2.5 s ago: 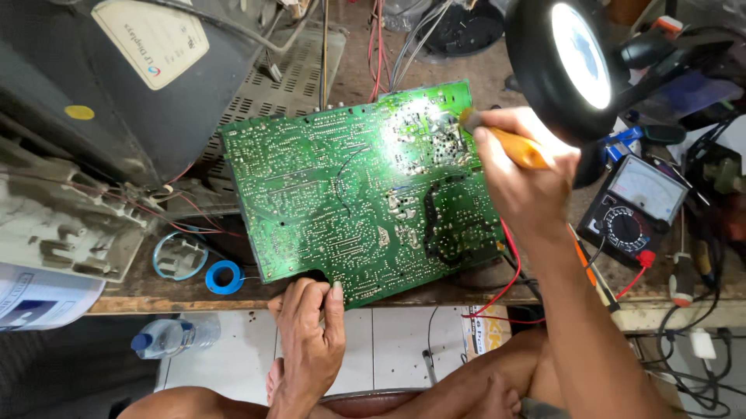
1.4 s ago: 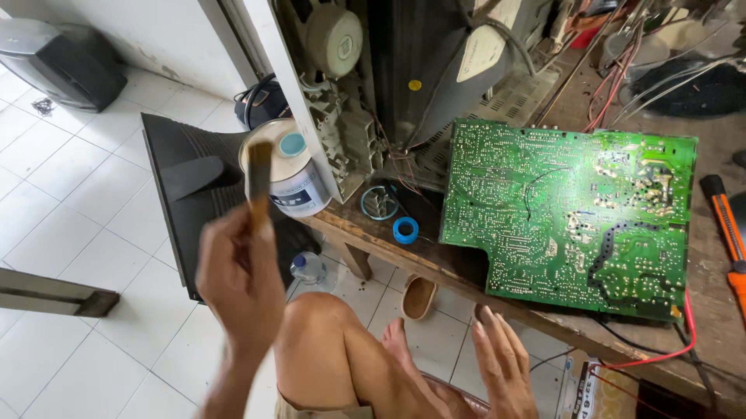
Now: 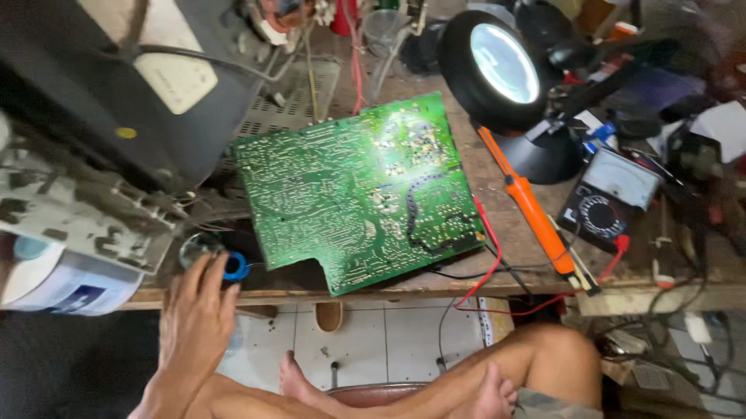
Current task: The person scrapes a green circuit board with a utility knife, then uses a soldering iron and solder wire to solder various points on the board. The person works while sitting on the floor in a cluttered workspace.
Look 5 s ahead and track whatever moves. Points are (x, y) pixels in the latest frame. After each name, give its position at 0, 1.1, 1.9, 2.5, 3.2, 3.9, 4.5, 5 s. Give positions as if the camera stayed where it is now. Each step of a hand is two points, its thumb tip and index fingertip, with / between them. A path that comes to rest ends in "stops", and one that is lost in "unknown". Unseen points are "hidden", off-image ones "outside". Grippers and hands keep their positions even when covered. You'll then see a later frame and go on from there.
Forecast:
blue solder wire spool: (233, 267) (355, 306) (398, 200) (342, 141) (362, 115) (369, 115) (375, 116) (339, 150)
orange soldering iron: hidden (533, 282) (457, 162) (462, 154) (460, 147) (454, 147) stops
left hand: (237, 290)/(228, 257) (377, 291)/(386, 301) (422, 194)/(418, 192) (358, 136)/(353, 143) (374, 109)/(367, 113) (379, 109)/(371, 113) (381, 110)/(374, 111) (362, 133)/(357, 146)
right hand: (483, 368)/(492, 385) (515, 298)/(526, 276) (446, 177)/(451, 165) (460, 161)/(463, 139) (458, 150)/(458, 140) (454, 148)/(457, 140) stops

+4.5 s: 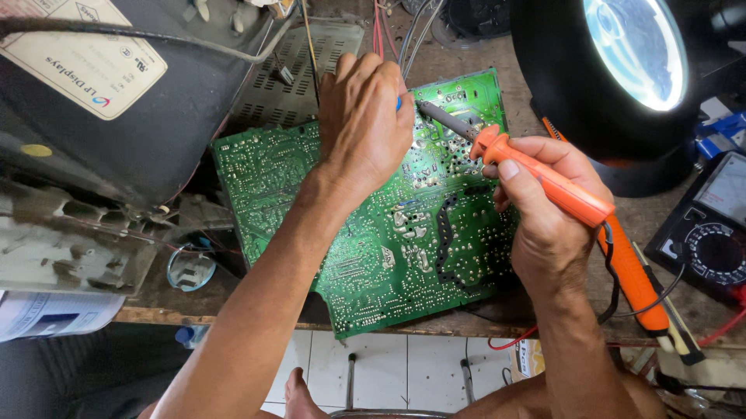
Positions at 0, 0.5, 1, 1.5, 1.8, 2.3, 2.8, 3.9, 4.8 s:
blue solder wire spool: (399, 104) (342, 164) (341, 296) (381, 369) (387, 346) (386, 358) (386, 277) (376, 111) (376, 112)
orange soldering iron: (509, 157) (508, 154) (522, 209) (453, 308) (466, 303) (460, 315) (501, 223) (507, 157) (499, 165)
left hand: (407, 95)/(398, 98) (375, 140)/(367, 158) (303, 251)/(355, 238) (334, 383)/(397, 276) (426, 352)/(418, 296) (421, 349)/(425, 348) (422, 260)/(423, 272) (387, 97)/(380, 109) (389, 99)/(382, 110)
right hand: (507, 164)/(512, 147) (506, 163)/(512, 146) (512, 233)/(528, 188) (431, 341)/(442, 312) (446, 329)/(452, 315) (442, 335)/(438, 324) (476, 252)/(493, 222) (512, 162)/(508, 152) (499, 172)/(502, 157)

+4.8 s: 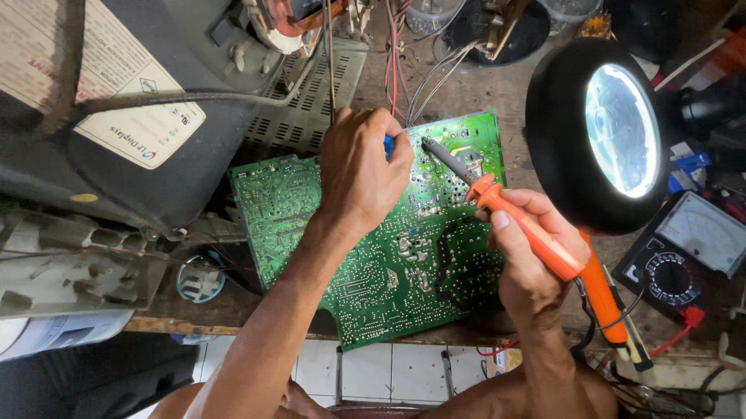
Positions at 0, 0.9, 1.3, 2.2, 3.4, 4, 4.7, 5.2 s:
blue solder wire spool: (388, 145) (386, 145) (389, 144) (393, 147) (369, 137) (378, 152) (353, 183) (263, 306)
orange soldering iron: (499, 205) (508, 202) (522, 175) (514, 164) (515, 164) (517, 164) (520, 164) (509, 217)
left hand: (401, 134)/(394, 145) (398, 133)/(391, 145) (400, 132)/(393, 143) (404, 133)/(396, 143) (390, 127)/(374, 132) (390, 137)/(381, 146) (379, 170)/(368, 179) (195, 355)/(194, 359)
right hand: (500, 213)/(502, 197) (513, 210)/(508, 194) (529, 179)/(519, 176) (525, 165)/(525, 154) (519, 171)/(517, 159) (524, 177)/(517, 162) (555, 183)/(547, 154) (511, 236)/(521, 208)

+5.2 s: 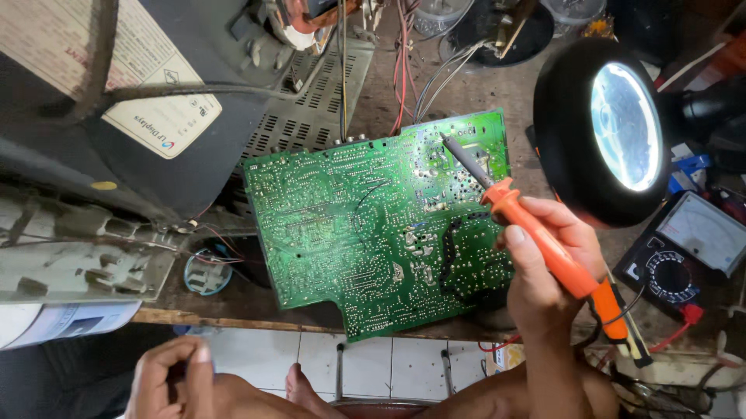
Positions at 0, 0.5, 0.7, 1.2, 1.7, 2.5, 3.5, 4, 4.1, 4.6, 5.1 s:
blue solder wire spool: (270, 298) (200, 391) (197, 393) (207, 390) (294, 265) hidden (379, 130) (393, 204) (394, 201) (405, 246) (423, 279)
orange soldering iron: (514, 213) (493, 202) (492, 201) (486, 207) (486, 207) (499, 204) (506, 200) (509, 215) (511, 217) (513, 223) (482, 241)
left hand: (203, 346)/(201, 350) (186, 370)/(186, 371) (187, 370)/(189, 368) (190, 367)/(194, 366) (317, 254)/(311, 249) (402, 139)/(398, 144) (401, 125)/(386, 132) (433, 236)/(397, 184) (420, 233)/(397, 190) (411, 252)/(425, 233) (440, 289)/(452, 268)
right hand: (516, 231)/(525, 204) (499, 211)/(505, 195) (499, 212)/(504, 196) (489, 221)/(496, 203) (491, 225)/(496, 200) (511, 215)/(509, 198) (516, 214)/(512, 194) (518, 233)/(521, 209) (521, 235)/(523, 212) (506, 253)/(516, 219) (468, 269)/(475, 250)

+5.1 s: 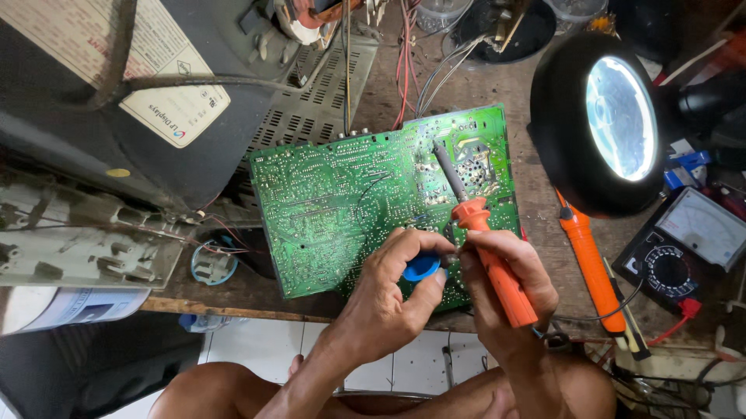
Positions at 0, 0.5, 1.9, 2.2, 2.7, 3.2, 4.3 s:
blue solder wire spool: (421, 267) (410, 268) (386, 138) (387, 137) (391, 137) (390, 135) (346, 378)
orange soldering iron: (479, 230) (485, 222) (503, 174) (501, 174) (501, 176) (501, 175) (535, 265)
left hand: (438, 276)/(450, 256) (442, 260)/(432, 266) (400, 125)/(388, 144) (401, 125)/(387, 144) (402, 127)/(390, 143) (400, 125)/(389, 140) (374, 366)/(373, 379)
right hand: (466, 258)/(472, 240) (471, 249)/(482, 231) (506, 181)/(499, 175) (504, 182)/(499, 174) (503, 186)/(501, 176) (503, 186)/(500, 176) (547, 290)/(549, 258)

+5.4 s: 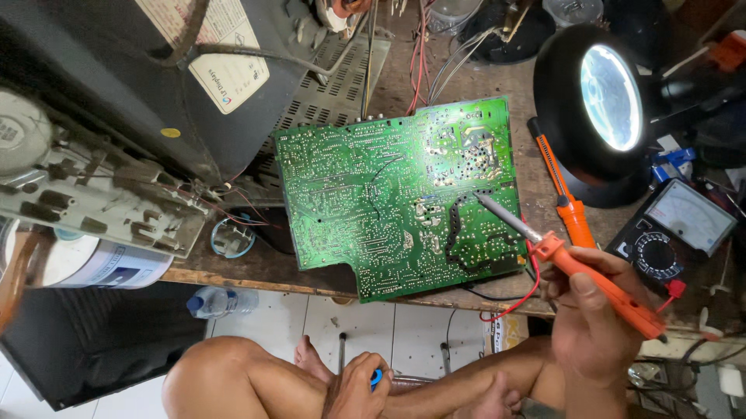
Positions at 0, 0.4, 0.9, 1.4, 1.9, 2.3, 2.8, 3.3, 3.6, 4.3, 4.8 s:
blue solder wire spool: (375, 377) (377, 379) (380, 382) (391, 389) (398, 398) (400, 399) hidden hidden hidden hidden hidden
orange soldering iron: (564, 260) (592, 274) (572, 277) (498, 222) (486, 209) (488, 208) (492, 206) stops
left hand: (387, 372)/(384, 378) (390, 375)/(385, 380) (392, 378)/(385, 384) (397, 387)/(391, 385) (401, 394)/(399, 389) stops
right hand: (581, 280)/(578, 254) (613, 297)/(608, 271) (587, 299)/(582, 275) (499, 240)/(513, 217) (485, 226)/(500, 203) (486, 223)/(500, 201) (492, 221)/(505, 199) (492, 222)/(506, 199) (494, 220)/(506, 199) stops

